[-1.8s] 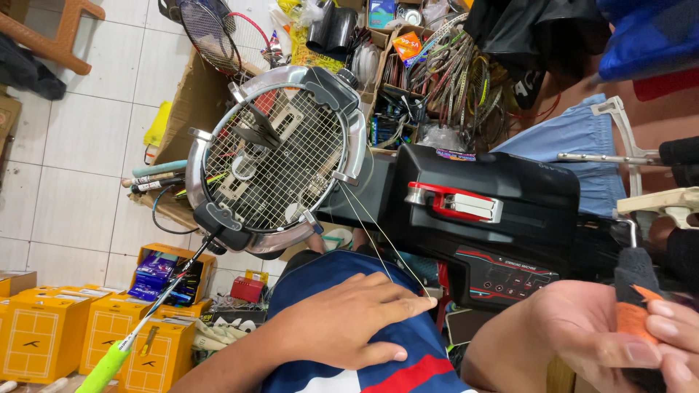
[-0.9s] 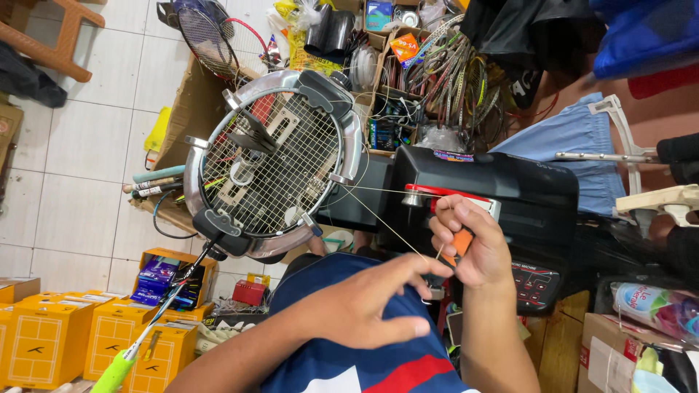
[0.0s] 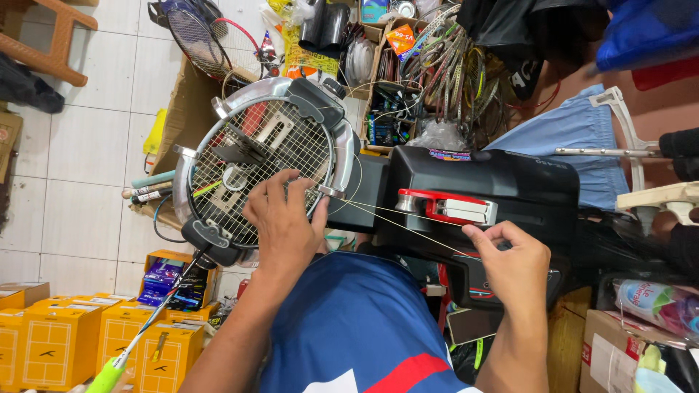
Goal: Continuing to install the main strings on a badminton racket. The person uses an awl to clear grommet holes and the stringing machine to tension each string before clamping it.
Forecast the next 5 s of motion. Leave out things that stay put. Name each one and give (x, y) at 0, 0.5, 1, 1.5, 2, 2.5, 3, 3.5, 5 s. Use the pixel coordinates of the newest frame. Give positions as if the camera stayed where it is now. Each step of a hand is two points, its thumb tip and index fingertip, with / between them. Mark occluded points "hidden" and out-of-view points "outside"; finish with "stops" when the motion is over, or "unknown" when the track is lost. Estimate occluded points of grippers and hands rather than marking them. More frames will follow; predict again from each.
pale racket string: (406, 226) (412, 227) (418, 221) (417, 217) (415, 216) (386, 202) stops
left hand: (325, 207)/(310, 194) (333, 203)/(329, 194) (418, 229)/(422, 215) (411, 227)/(416, 204) (413, 233)/(418, 205) (422, 238)/(426, 207) (386, 235)/(380, 203) (349, 221)/(338, 192) (315, 246)/(301, 230)
right hand: (471, 236)/(483, 249) (480, 234)/(491, 246) (495, 223)/(509, 230) (493, 220)/(504, 224) (502, 221)/(512, 224) (433, 231)/(447, 204) (414, 239)/(424, 220) (392, 236)/(401, 213) (366, 255)/(359, 244)

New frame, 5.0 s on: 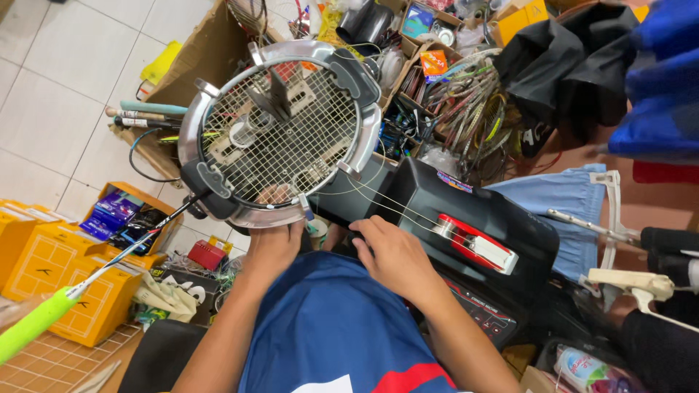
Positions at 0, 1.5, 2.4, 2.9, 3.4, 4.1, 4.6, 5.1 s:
black flying string clamp: (272, 97) (272, 97) (272, 97) (272, 97) (281, 107) hidden hidden (304, 130)
silver swivel string clamp: (280, 196) (289, 185) (308, 191) (288, 185) stops
left hand: (303, 225)/(293, 205) (306, 185)/(298, 187) (290, 211)/(296, 180) (331, 255)/(338, 233) (269, 124)/(285, 90) (301, 155)/(293, 123) (337, 186)/(353, 137) (402, 265)/(419, 241)
right hand: (357, 247)/(354, 234) (333, 178)/(331, 166) (333, 192)/(342, 184) (359, 219)/(370, 179) (358, 230)/(365, 193) (349, 223)/(363, 190) (359, 228)/(372, 208) (396, 253)/(410, 226)

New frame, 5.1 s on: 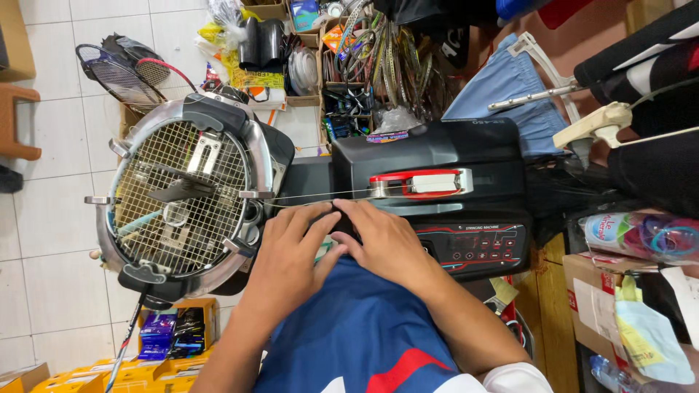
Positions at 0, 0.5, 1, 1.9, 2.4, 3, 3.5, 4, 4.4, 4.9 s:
badminton racket with neon green grip: (180, 198) (180, 198) (180, 198) (179, 205) (167, 221) (194, 219) (201, 211) (167, 224) (167, 224) (161, 228)
silver racket mounting turntable: (187, 198) (187, 198) (187, 198) (187, 207) (177, 222) (201, 221) (205, 214) (171, 226) (170, 226) (163, 234)
pale racket string: (317, 198) (317, 198) (330, 199) (255, 259) (179, 322) outside (247, 292) (356, 267) (225, 289) (231, 280)
left hand: (341, 253)/(337, 224) (413, 230)/(417, 196) (430, 235)/(436, 194) (332, 279)/(319, 301) (210, 344)/(220, 298) (205, 314)/(160, 281) outside/(27, 370) (198, 282)/(212, 279) (207, 287)/(214, 287) (76, 254)/(77, 251)
right hand: (339, 243)/(337, 212) (411, 231)/(425, 189) (452, 209)/(470, 181) (388, 252)/(387, 226) (278, 229)/(268, 207) (258, 190)/(259, 180) (282, 240)/(290, 249) (442, 287)/(444, 305) (301, 272)/(314, 245) (268, 278)/(287, 293)

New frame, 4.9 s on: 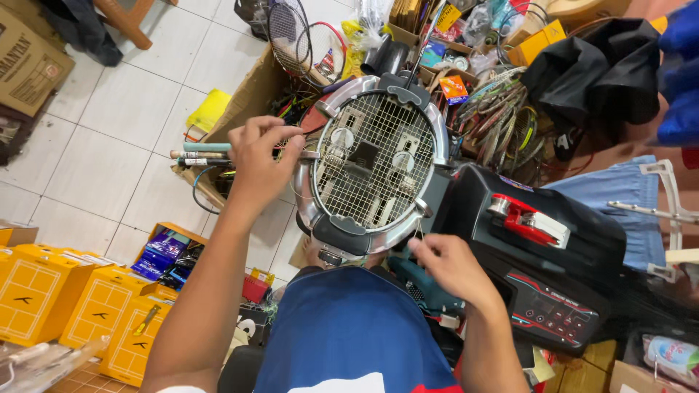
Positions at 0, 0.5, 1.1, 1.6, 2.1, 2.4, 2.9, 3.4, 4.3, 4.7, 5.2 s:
badminton racket with neon green grip: (374, 162) (375, 161) (379, 158) (383, 157) (395, 158) (397, 156) (385, 157) (377, 154) stops
silver racket mounting turntable: (371, 167) (374, 166) (377, 161) (383, 160) (394, 159) (398, 156) (387, 156) (377, 158) (372, 161) (371, 159) (373, 154)
pale racket string: (421, 230) (432, 232) (471, 242) (473, 239) (511, 255) (544, 268) (525, 257) (448, 245) (467, 208) (477, 208) (472, 196)
left hand: (302, 147)/(299, 145) (310, 158)/(309, 164) (314, 174)/(312, 171) (322, 174)/(319, 171) (430, 232)/(440, 217) (433, 232)/(446, 216) (435, 231)/(437, 229) (448, 303)/(442, 304) (405, 238)/(395, 186) (408, 233)/(391, 184) (414, 232)/(394, 186)
right hand: (417, 246)/(423, 266) (431, 254)/(447, 280) (453, 273)/(477, 303) (470, 271)/(486, 310) (536, 303)/(548, 351) (591, 329)/(597, 378) (568, 310)/(576, 338) (489, 297)/(472, 277) (489, 233)/(484, 240) (509, 237)/(510, 238) (563, 241)/(568, 247)

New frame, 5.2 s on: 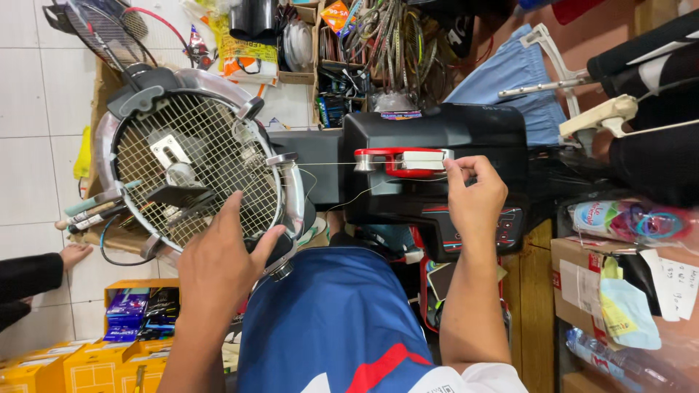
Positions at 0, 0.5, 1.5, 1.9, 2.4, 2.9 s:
pale racket string: (339, 164) (331, 162) (323, 164) (333, 160) stops
left hand: (282, 238)/(235, 201) (372, 218)/(371, 181) (397, 195)/(399, 164) (392, 202)/(392, 167) (313, 211)/(275, 177) (293, 214)/(255, 185)
right hand: (450, 168)/(456, 173) (453, 167)/(462, 173) (446, 169)/(462, 177) (431, 173)/(442, 151) (380, 188)/(388, 162) (338, 196)/(340, 170)

